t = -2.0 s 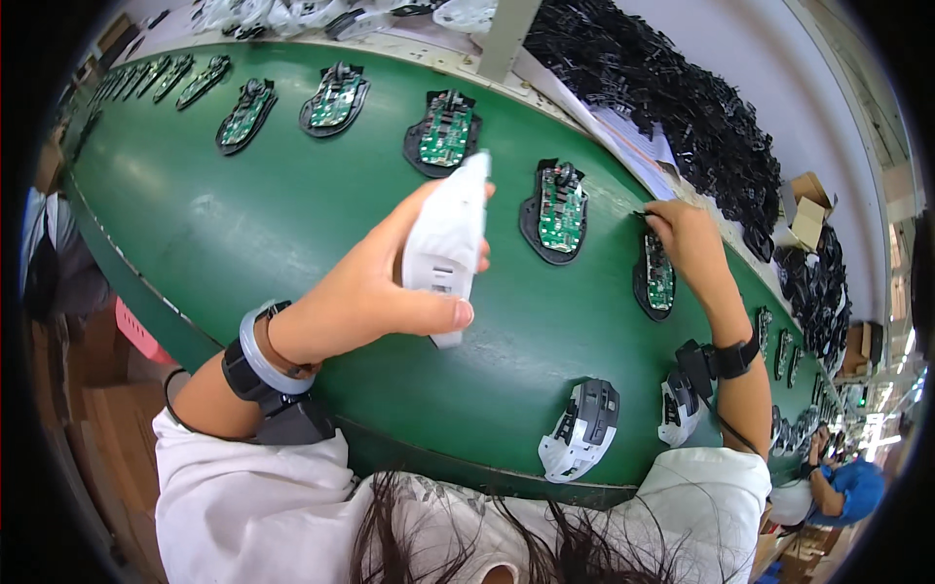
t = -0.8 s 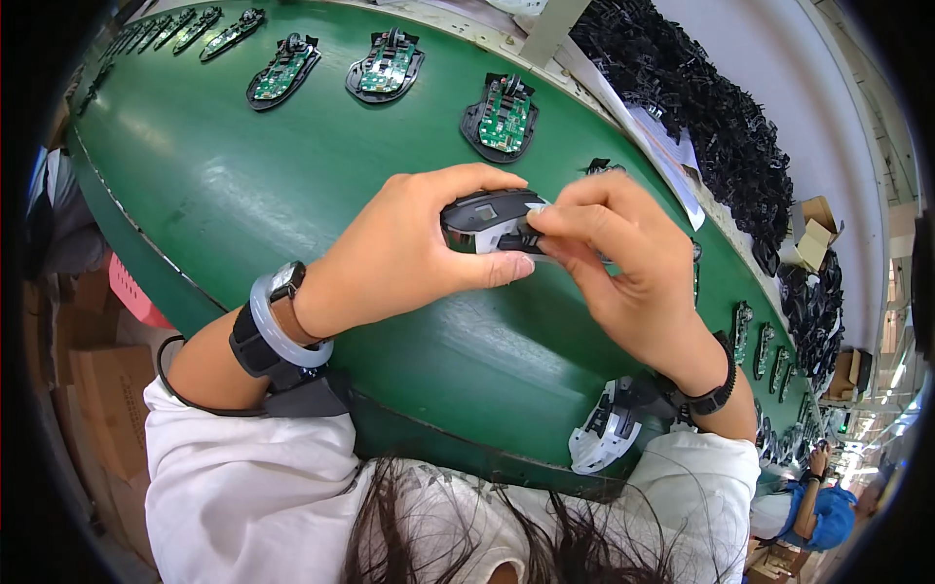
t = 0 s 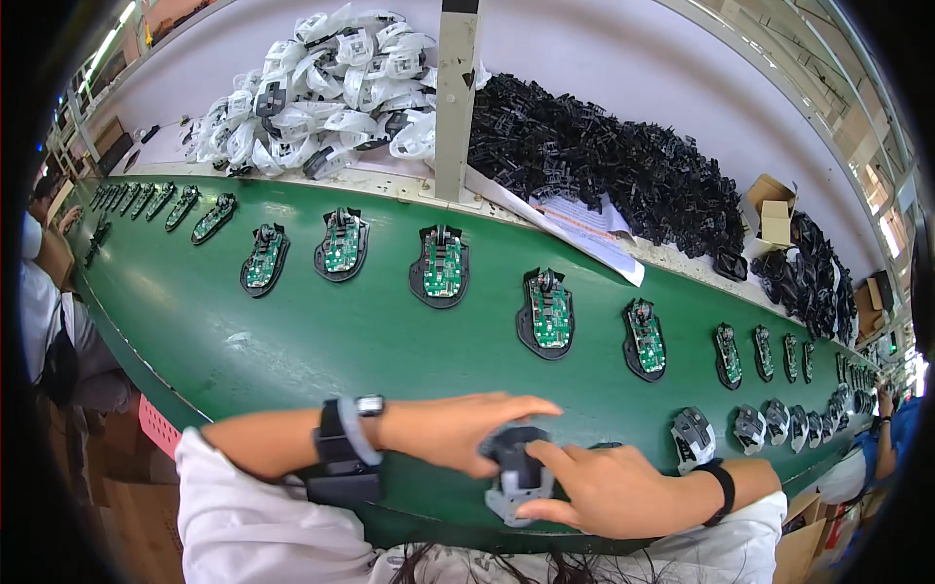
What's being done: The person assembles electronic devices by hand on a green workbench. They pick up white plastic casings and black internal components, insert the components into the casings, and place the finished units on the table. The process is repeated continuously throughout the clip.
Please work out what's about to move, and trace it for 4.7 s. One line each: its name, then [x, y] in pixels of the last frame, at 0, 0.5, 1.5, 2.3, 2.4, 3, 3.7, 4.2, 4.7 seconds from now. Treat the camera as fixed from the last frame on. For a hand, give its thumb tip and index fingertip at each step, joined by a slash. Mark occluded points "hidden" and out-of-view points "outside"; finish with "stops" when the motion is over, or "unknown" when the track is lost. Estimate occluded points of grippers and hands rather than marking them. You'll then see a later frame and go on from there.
white and grey mouse shell: [517, 474] [538, 491] stops
white and grey mouse shell: hidden hidden [335, 279] [396, 364] [393, 366] [379, 357] [380, 344] [391, 343] [404, 354]
black plastic inner insert: hidden hidden [647, 218] [632, 257] [627, 259] [397, 358] [381, 343] [384, 345] [401, 351]
left hand: [491, 475]/[548, 417] [408, 136]/[395, 116] [329, 278]/[365, 255] [382, 349]/[420, 335] [384, 354]/[421, 338] [372, 328]/[411, 319] [367, 359]/[399, 310] [390, 358]/[394, 327] [383, 366]/[399, 332]
right hand: [526, 507]/[538, 448] [576, 347]/[579, 330] [647, 216]/[643, 215] [633, 267]/[638, 264] [632, 268]/[637, 264] [443, 376]/[425, 357] [410, 369]/[390, 351] [404, 369]/[393, 348] [416, 373]/[410, 320]

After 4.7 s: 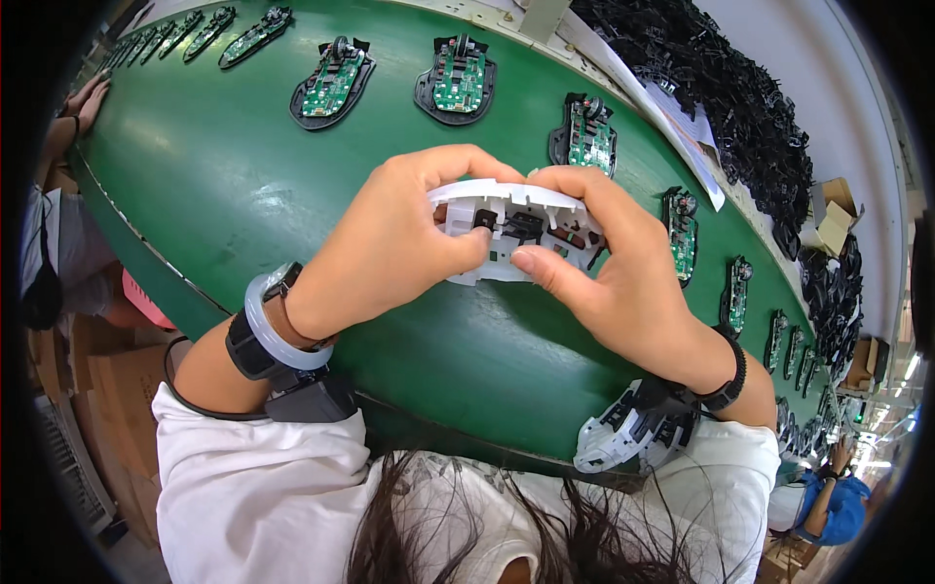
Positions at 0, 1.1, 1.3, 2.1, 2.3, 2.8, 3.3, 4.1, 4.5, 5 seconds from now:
white and grey mouse shell: [516, 229] [488, 263] [493, 251] [455, 188] [460, 190] [433, 183] [471, 151] [598, 289] [607, 299] [603, 295]
black plastic inner insert: [511, 225] hidden hidden [464, 184] [467, 181] hidden hidden hidden hidden hidden
black side button piece: hidden hidden hidden [625, 104] [526, 147] [467, 177] [472, 193] hidden hidden hidden
left hand: [481, 241]/[507, 196] [500, 283]/[535, 257] [488, 255]/[516, 209] [399, 102]/[496, 128] [425, 103]/[499, 134] [383, 116]/[465, 132] [472, 210]/[439, 65] outside outside outside
right hand: [528, 259]/[538, 187] [510, 322]/[501, 300] [522, 341]/[514, 331] [642, 114]/[640, 113] [555, 162]/[557, 160] [454, 205]/[480, 173] [509, 221]/[536, 95] [590, 341]/[631, 261] [629, 355]/[656, 308] [718, 172]/[722, 168]

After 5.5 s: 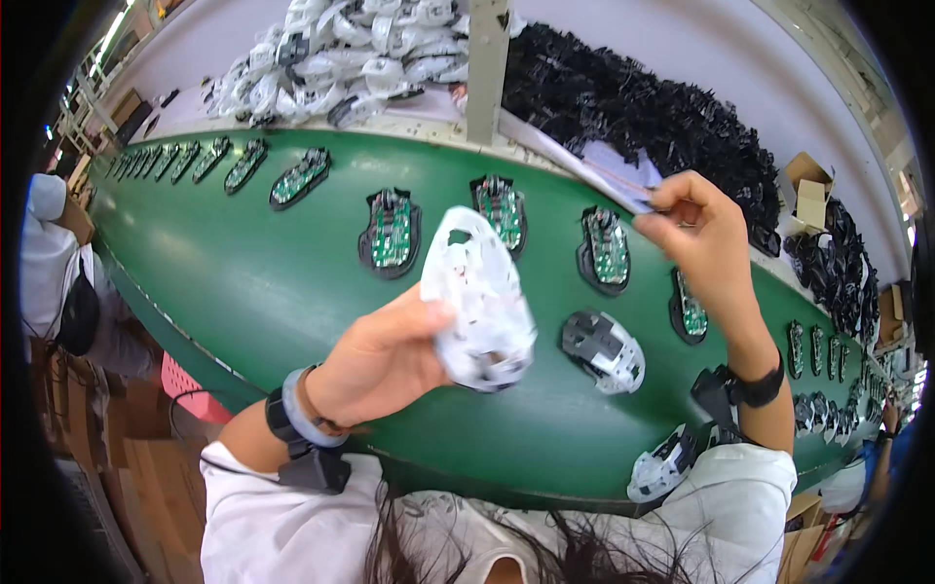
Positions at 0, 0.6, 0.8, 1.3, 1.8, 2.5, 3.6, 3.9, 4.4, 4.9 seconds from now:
white and grey mouse shell: [478, 299] [459, 309] [463, 308] [461, 315] [461, 316] [470, 324] [472, 343] [446, 311] [447, 313] [438, 294]
black plastic inner insert: [647, 203] [476, 313] [467, 324] [474, 321] [464, 317] [476, 323] [469, 342] [460, 329] [448, 311] hidden
left hand: [447, 292]/[497, 263] [480, 376]/[480, 239] [474, 359]/[479, 248] [472, 340]/[482, 263] [466, 336]/[482, 271] [471, 341]/[488, 280] [484, 366]/[496, 318] [465, 333]/[485, 303] [440, 327]/[459, 277] [443, 325]/[470, 248]
right hand: [644, 224]/[655, 213] [510, 332]/[495, 305] [494, 335]/[488, 316] [497, 334]/[499, 326] [493, 330]/[478, 300] [510, 328]/[484, 289] [505, 366]/[480, 340] [466, 363]/[446, 336] [552, 213]/[551, 185] [612, 135]/[613, 122]

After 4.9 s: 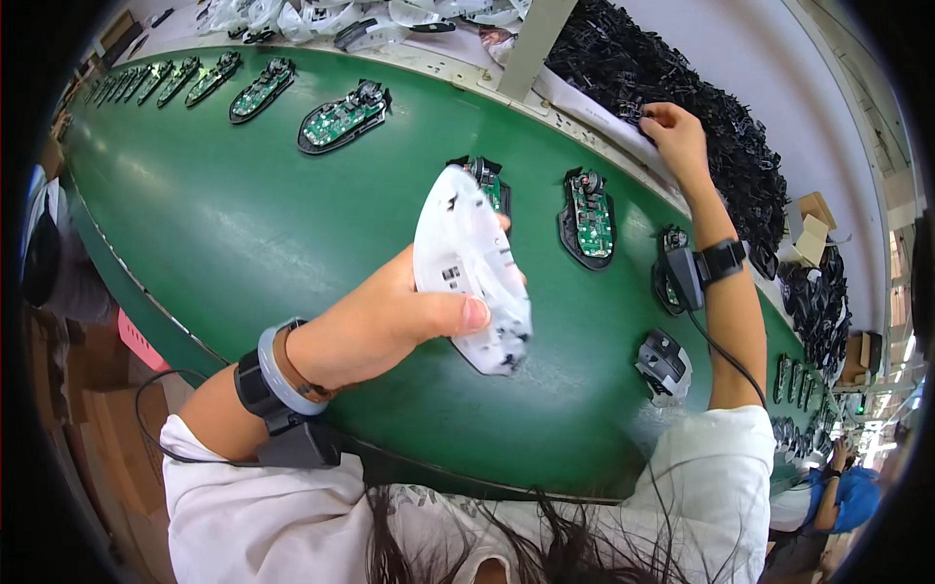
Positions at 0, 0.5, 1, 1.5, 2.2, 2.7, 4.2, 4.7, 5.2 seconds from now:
white and grey mouse shell: [470, 272] [486, 251] [464, 250] [461, 255] [483, 256] [596, 376] [608, 390] stops
white and grey mouse shell: hidden hidden hidden hidden hidden hidden [375, 272] [430, 379] [415, 309]
black side button piece: [637, 115] [559, 243] [546, 219] [493, 273] [498, 267] hidden hidden hidden hidden
left hand: [493, 319]/[504, 218] [473, 284]/[476, 193] [485, 292]/[477, 201] [497, 308]/[492, 208] [494, 294]/[468, 184] [507, 310]/[540, 224] [372, 227]/[436, 233] [445, 268]/[521, 332] [406, 249]/[492, 287]
right hand: [642, 124]/[644, 112] [581, 259]/[581, 231] [537, 246]/[546, 191] [509, 283]/[516, 269] [513, 290]/[507, 220] [590, 413]/[608, 346] [711, 193]/[713, 189] [701, 196]/[701, 188] [694, 195]/[702, 191]

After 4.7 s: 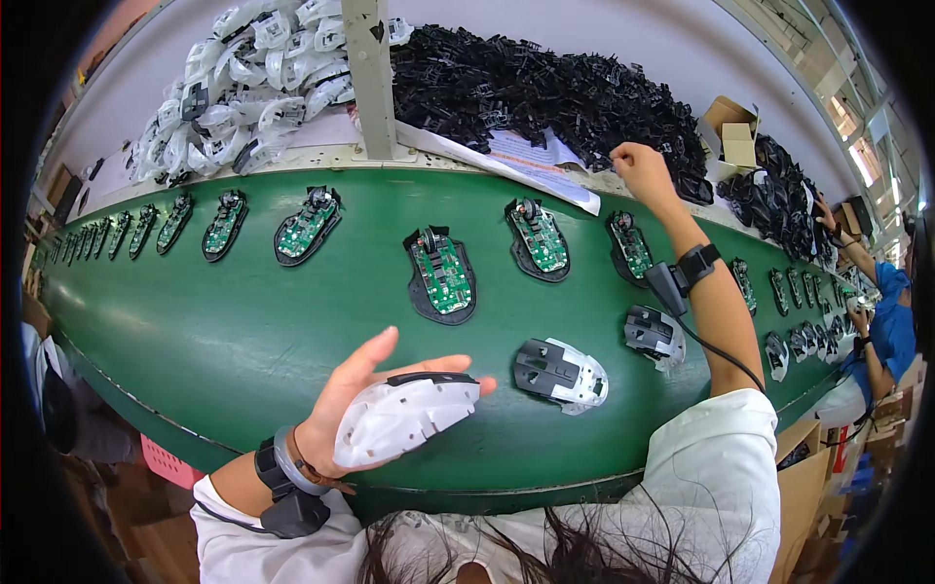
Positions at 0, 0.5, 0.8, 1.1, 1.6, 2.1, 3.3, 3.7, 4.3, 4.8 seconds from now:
white and grey mouse shell: [406, 419] [368, 364] [360, 341] [343, 347] [329, 351] [341, 350] [338, 343] [316, 337] [337, 322] [343, 360]
black plastic inner insert: hidden [600, 163] [399, 297] [356, 349] [358, 352] [368, 353] [357, 348] hidden hidden hidden
black side button piece: hidden hidden hidden hidden hidden hidden hidden hidden [456, 178] [387, 304]
left hand: [386, 327]/[468, 356] [349, 324]/[431, 329] [327, 306]/[401, 297] [313, 308]/[388, 296] [309, 306]/[390, 299] [320, 307]/[388, 304] [336, 359]/[368, 307] [325, 367]/[370, 297] [337, 340]/[347, 294] [385, 384]/[361, 301]
right hand: [617, 163]/[614, 156] [602, 168]/[609, 160] [439, 308]/[426, 287] [387, 362]/[368, 343] [405, 358]/[364, 314] [410, 359]/[347, 332] [478, 149]/[467, 134] [490, 140]/[483, 129] [464, 178]/[456, 166] [408, 308]/[380, 294]

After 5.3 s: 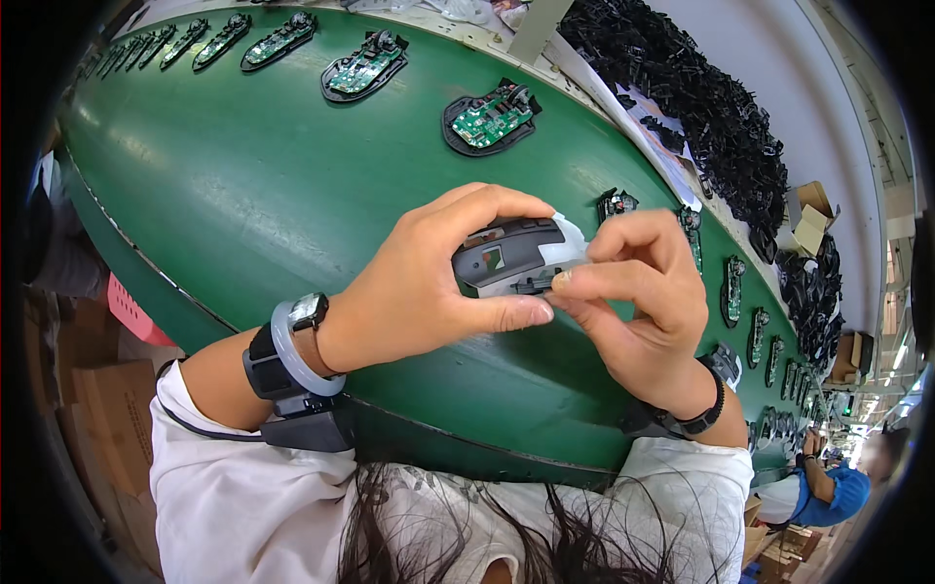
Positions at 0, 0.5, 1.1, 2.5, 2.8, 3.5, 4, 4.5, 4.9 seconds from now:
white and grey mouse shell: [519, 255] [512, 255] [527, 266] [612, 354] [618, 366] [618, 366] [618, 366] [618, 366] hidden
white and grey mouse shell: hidden hidden hidden outside [492, 72] [512, 231] [524, 186] [497, 182] [469, 192]
black side button piece: [538, 282] [531, 269] [529, 300] hidden hidden hidden hidden hidden hidden
black plastic inner insert: hidden hidden hidden hidden [708, 163] [705, 177] [529, 211] [513, 207] [486, 192]
left hand: [539, 319]/[541, 213] [537, 319]/[531, 219] [523, 316]/[528, 203] [443, 4]/outside [409, 62]/[428, 47] [446, 204]/[461, 162] [505, 212]/[495, 124] [470, 181]/[478, 120] [479, 211]/[484, 135]
right hand: [559, 292]/[568, 279] [554, 277]/[570, 250] [535, 317]/[546, 232] [600, 394]/[615, 326] [705, 176]/[712, 160] [709, 194]/[711, 188] [570, 246]/[566, 227] [562, 227]/[558, 208] [525, 217]/[512, 163]

